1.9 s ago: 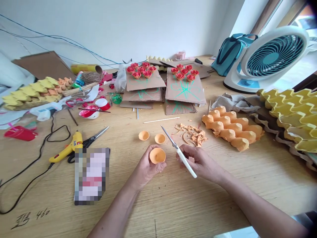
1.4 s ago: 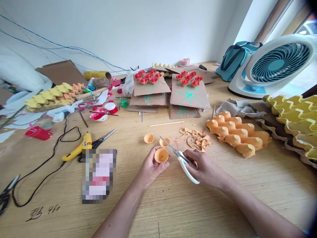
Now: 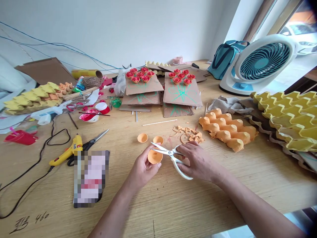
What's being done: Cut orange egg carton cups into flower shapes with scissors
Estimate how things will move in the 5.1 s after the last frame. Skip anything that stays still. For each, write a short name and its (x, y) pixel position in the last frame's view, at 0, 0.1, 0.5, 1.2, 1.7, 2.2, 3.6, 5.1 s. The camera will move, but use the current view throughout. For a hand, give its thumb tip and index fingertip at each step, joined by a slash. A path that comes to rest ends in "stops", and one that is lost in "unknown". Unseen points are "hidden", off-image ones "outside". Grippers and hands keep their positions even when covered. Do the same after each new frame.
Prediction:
white-handled scissors: (170, 153) (171, 152) (172, 150) (171, 151) (171, 152) (175, 145) (167, 154) (170, 155)
orange egg carton cup: (155, 157) (154, 155) (154, 152) (157, 154) (158, 156) (154, 153) (149, 151) (152, 155)
left hand: (161, 162)/(160, 146) (161, 161)/(159, 147) (161, 157)/(156, 145) (161, 161)/(160, 148) (161, 162)/(162, 150) (161, 160)/(156, 145) (158, 154)/(153, 145) (160, 159)/(154, 149)
right hand: (176, 162)/(180, 160) (176, 161)/(181, 160) (176, 159)/(181, 160) (176, 162)/(179, 158) (176, 164)/(181, 161) (178, 154)/(189, 158) (172, 164)/(178, 164) (174, 164)/(181, 166)

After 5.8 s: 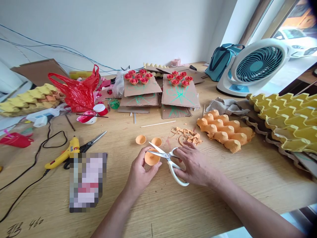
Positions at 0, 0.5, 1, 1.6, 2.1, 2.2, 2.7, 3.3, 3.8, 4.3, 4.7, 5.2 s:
white-handled scissors: (167, 156) (169, 157) (170, 154) (174, 146) (174, 146) (174, 146) (173, 147) (173, 146) (174, 144) (172, 149) (170, 152) (170, 152)
orange egg carton cup: (152, 157) (142, 160) (140, 159) (128, 147) (135, 152) (134, 152) (140, 150) stops
orange egg carton cup: (141, 139) (141, 139) (141, 139) (141, 139) (141, 139) (141, 139) (141, 139) (145, 138) (152, 147) (153, 149) (156, 153) (157, 154)
left hand: (159, 161)/(155, 150) (159, 162)/(155, 151) (160, 162)/(157, 150) (137, 150)/(132, 143) (143, 155)/(140, 148) (143, 155)/(139, 147) (143, 143)/(137, 137) (148, 143)/(147, 130) (153, 152)/(153, 140) (154, 155)/(155, 144) (156, 160)/(159, 146) (155, 161)/(159, 149)
right hand: (172, 167)/(177, 164) (173, 168)/(180, 167) (174, 164)/(182, 164) (178, 155)/(185, 159) (178, 155)/(185, 159) (178, 155)/(185, 159) (177, 156)/(184, 160) (178, 156)/(186, 159) (178, 154)/(187, 158) (175, 160)/(182, 160) (175, 164)/(178, 159) (175, 164)/(180, 161)

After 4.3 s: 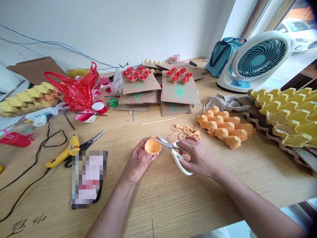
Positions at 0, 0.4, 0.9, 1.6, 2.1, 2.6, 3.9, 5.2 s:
white-handled scissors: (171, 146) (169, 149) (170, 150) (170, 151) (170, 152) (171, 153) (179, 139) (178, 136)
orange egg carton cup: (153, 147) (155, 150) (156, 152) (155, 153) (154, 153) (153, 154) (158, 154) (145, 141)
left hand: (153, 153)/(155, 141) (155, 157)/(158, 143) (155, 158)/(158, 147) (153, 159)/(157, 146) (151, 158)/(157, 147) (150, 160)/(156, 148) (158, 161)/(163, 145) (145, 146)/(145, 135)
right hand: (175, 157)/(182, 157) (174, 162)/(178, 156) (174, 162)/(180, 158) (175, 162)/(180, 158) (175, 164)/(183, 162) (175, 164)/(184, 163) (189, 138)/(181, 160) (179, 150)/(184, 151)

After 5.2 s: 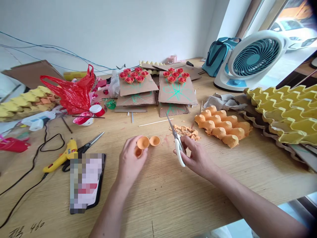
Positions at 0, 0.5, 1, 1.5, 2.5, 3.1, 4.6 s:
white-handled scissors: (176, 137) (173, 138) (174, 138) (173, 139) (173, 137) (172, 138) (166, 152)
orange egg carton cup: (138, 152) (138, 152) (137, 152) (134, 148) (136, 150) (133, 149) (145, 149)
left hand: (143, 148)/(143, 137) (143, 140)/(142, 132) (141, 155)/(136, 144) (138, 151)/(135, 142) (139, 154)/(135, 146) (138, 151)/(130, 141) (140, 146)/(147, 140)
right hand: (177, 150)/(182, 152) (176, 152)/(180, 153) (176, 153)/(180, 154) (176, 152)/(180, 154) (176, 153)/(179, 153) (176, 153)/(180, 155) (171, 166)/(177, 162)

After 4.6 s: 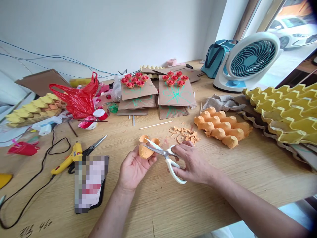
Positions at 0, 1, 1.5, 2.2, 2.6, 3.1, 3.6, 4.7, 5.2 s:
white-handled scissors: (166, 153) (165, 165) (165, 167) (180, 135) (179, 135) (185, 132) (183, 134) (164, 159) (166, 159)
orange egg carton cup: (145, 151) (147, 160) (146, 163) (136, 149) (135, 150) stops
orange egg carton cup: (156, 142) (156, 142) (156, 142) (156, 142) (156, 142) (156, 142) (156, 142) (145, 137) (148, 138)
left hand: (141, 148)/(147, 142) (145, 153)/(145, 160) (144, 153)/(144, 161) (138, 153)/(137, 155) (139, 154)/(131, 146) (182, 144)/(188, 137) (156, 149)/(159, 149) (143, 140)/(144, 141) (146, 141)/(148, 142)
right hand: (170, 167)/(177, 163) (171, 178)/(176, 175) (169, 180)/(177, 179) (185, 136)/(179, 149) (186, 137)/(180, 151) (192, 134)/(184, 147) (187, 140)/(175, 147) (164, 170)/(170, 173) (166, 172)/(171, 172)

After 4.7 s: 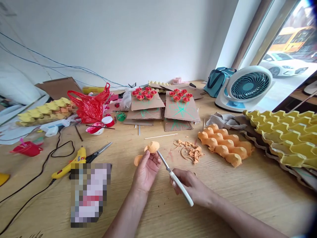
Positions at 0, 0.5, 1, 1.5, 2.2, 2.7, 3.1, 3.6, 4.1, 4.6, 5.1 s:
white-handled scissors: (170, 171) (172, 171) (172, 170) (172, 172) (169, 173) (169, 174) (168, 173) (173, 167) (186, 151) (191, 148) (192, 146)
orange egg carton cup: (154, 147) (157, 148) (159, 149) (159, 149) (158, 151) (157, 152) (156, 150) (156, 150) (174, 170) (179, 161) (178, 159)
left hand: (151, 150)/(151, 151) (154, 151)/(156, 152) (156, 151)/(157, 154) (156, 152)/(157, 155) (167, 157)/(164, 162) (167, 158)/(164, 163) (158, 155)/(159, 154) (153, 151)/(152, 153) (172, 163)/(168, 171) (175, 165)/(177, 164) (176, 164)/(176, 169)
right hand: (170, 183)/(175, 187) (171, 185)/(176, 187) (170, 182)/(179, 187) (170, 182)/(181, 189) (169, 183)/(179, 190) (168, 186)/(180, 192) (167, 187)/(178, 191) (171, 181)/(174, 184) (179, 169)/(178, 162) (184, 162)/(182, 156) (183, 160)/(182, 154)

